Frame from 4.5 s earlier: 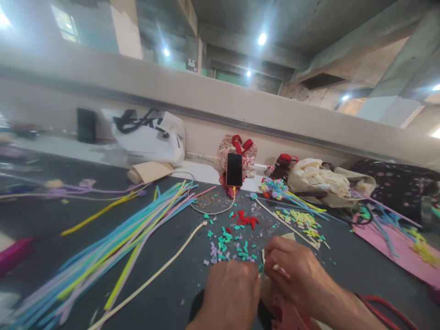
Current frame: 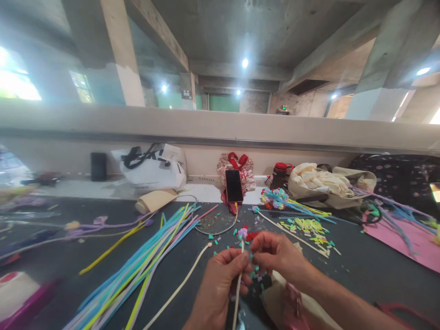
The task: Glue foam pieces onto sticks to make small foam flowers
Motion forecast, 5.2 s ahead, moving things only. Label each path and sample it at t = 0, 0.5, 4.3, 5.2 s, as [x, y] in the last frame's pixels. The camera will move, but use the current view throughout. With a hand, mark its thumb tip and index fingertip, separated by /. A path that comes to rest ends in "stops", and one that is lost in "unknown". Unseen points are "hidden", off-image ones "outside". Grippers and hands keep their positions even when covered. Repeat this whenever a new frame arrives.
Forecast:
cream stick with purple foam flower: [240, 278] [238, 278] [253, 284] [253, 288]
pink hot glue gun: [297, 312] [297, 312] hidden [303, 283]
left hand: [248, 250]/[247, 259] [246, 250]/[248, 264] [265, 264]/[274, 288] [261, 264]/[273, 293]

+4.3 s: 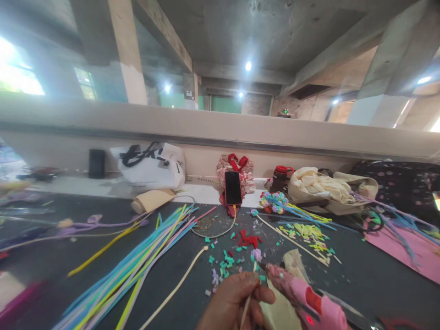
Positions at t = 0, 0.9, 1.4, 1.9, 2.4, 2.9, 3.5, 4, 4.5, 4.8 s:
cream stick with purple foam flower: [250, 295] [250, 299] [246, 297] [258, 308] [257, 315] [255, 306] [255, 306] [256, 307] [257, 309] [256, 302]
pink hot glue gun: hidden [304, 297] [318, 303] [288, 329] stops
small teal foam piece: hidden hidden hidden hidden [273, 299] [280, 286] [274, 276] [271, 277] [271, 279] [269, 272]
left hand: [263, 274]/[271, 300] [259, 273]/[271, 305] [257, 269]/[265, 297] [273, 285]/[274, 323] [271, 293]/outside [266, 282]/[270, 302] [268, 287]/[272, 310] [267, 286]/[271, 309] [267, 292]/[271, 312] [266, 287]/[269, 305]

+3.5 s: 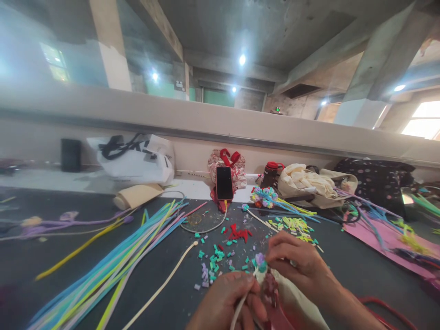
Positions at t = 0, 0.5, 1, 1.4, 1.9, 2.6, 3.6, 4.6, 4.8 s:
cream stick with purple foam flower: [244, 297] [245, 298] [246, 300] [245, 293] [235, 279] [208, 274] [191, 289] stops
small teal foam piece: [263, 268] [260, 268] [260, 270] [259, 264] [249, 248] [225, 229] [211, 229] stops
left hand: [257, 278]/[260, 299] [256, 278]/[260, 298] [256, 283]/[259, 301] [255, 278]/[257, 295] [240, 261]/[245, 272] [218, 247]/[223, 251] [205, 245]/[210, 248] stops
right hand: [271, 261]/[269, 269] [262, 261]/[263, 269] [261, 262]/[261, 270] [275, 252]/[264, 245] [271, 272]/[262, 271] [272, 272]/[265, 274] [241, 269]/[238, 273] [215, 278]/[212, 282] [215, 280]/[210, 284]

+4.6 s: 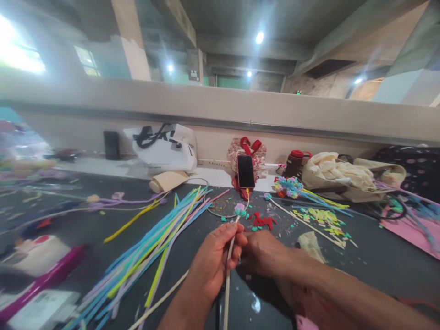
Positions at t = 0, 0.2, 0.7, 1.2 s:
cream stick with purple foam flower: [228, 263] [229, 261] [233, 260] [239, 257]
left hand: [239, 228]/[243, 230] [239, 227]/[244, 230] [244, 229]/[247, 234] [251, 232]/[251, 240]
right hand: [245, 257]/[241, 260] [244, 259]/[240, 262] [257, 242]/[254, 243] [257, 240]/[258, 242]

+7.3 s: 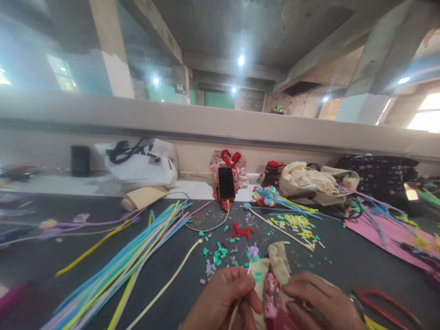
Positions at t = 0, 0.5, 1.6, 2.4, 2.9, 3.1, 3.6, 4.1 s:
cream stick with purple foam flower: [243, 291] [245, 297] [257, 294] [257, 296] [257, 295] [258, 295] [254, 286] hidden
small teal foam piece: [256, 259] [255, 265] hidden hidden hidden hidden [259, 270] hidden
small teal foam piece: [258, 277] [260, 288] [262, 279] [264, 282] [265, 283] [264, 283] [263, 274] hidden
left hand: [254, 274]/[253, 298] [260, 286]/[260, 319] [257, 305]/[258, 317] [258, 308]/[262, 320] [259, 305]/[261, 317] [258, 303]/[260, 317] [257, 290]/[254, 303] unknown

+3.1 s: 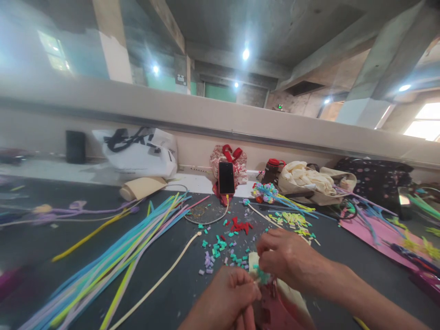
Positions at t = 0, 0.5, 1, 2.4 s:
cream stick with purple foam flower: [256, 286] [253, 278] hidden [222, 260]
small teal foam piece: hidden [258, 263] hidden [221, 230]
small teal foam piece: [263, 275] [262, 266] hidden [230, 232]
left hand: [256, 294]/[258, 307] [256, 282]/[253, 294] unknown
right hand: [265, 262]/[272, 274] [275, 249]/[263, 247] [239, 271]/[234, 273] [230, 254]/[228, 235]

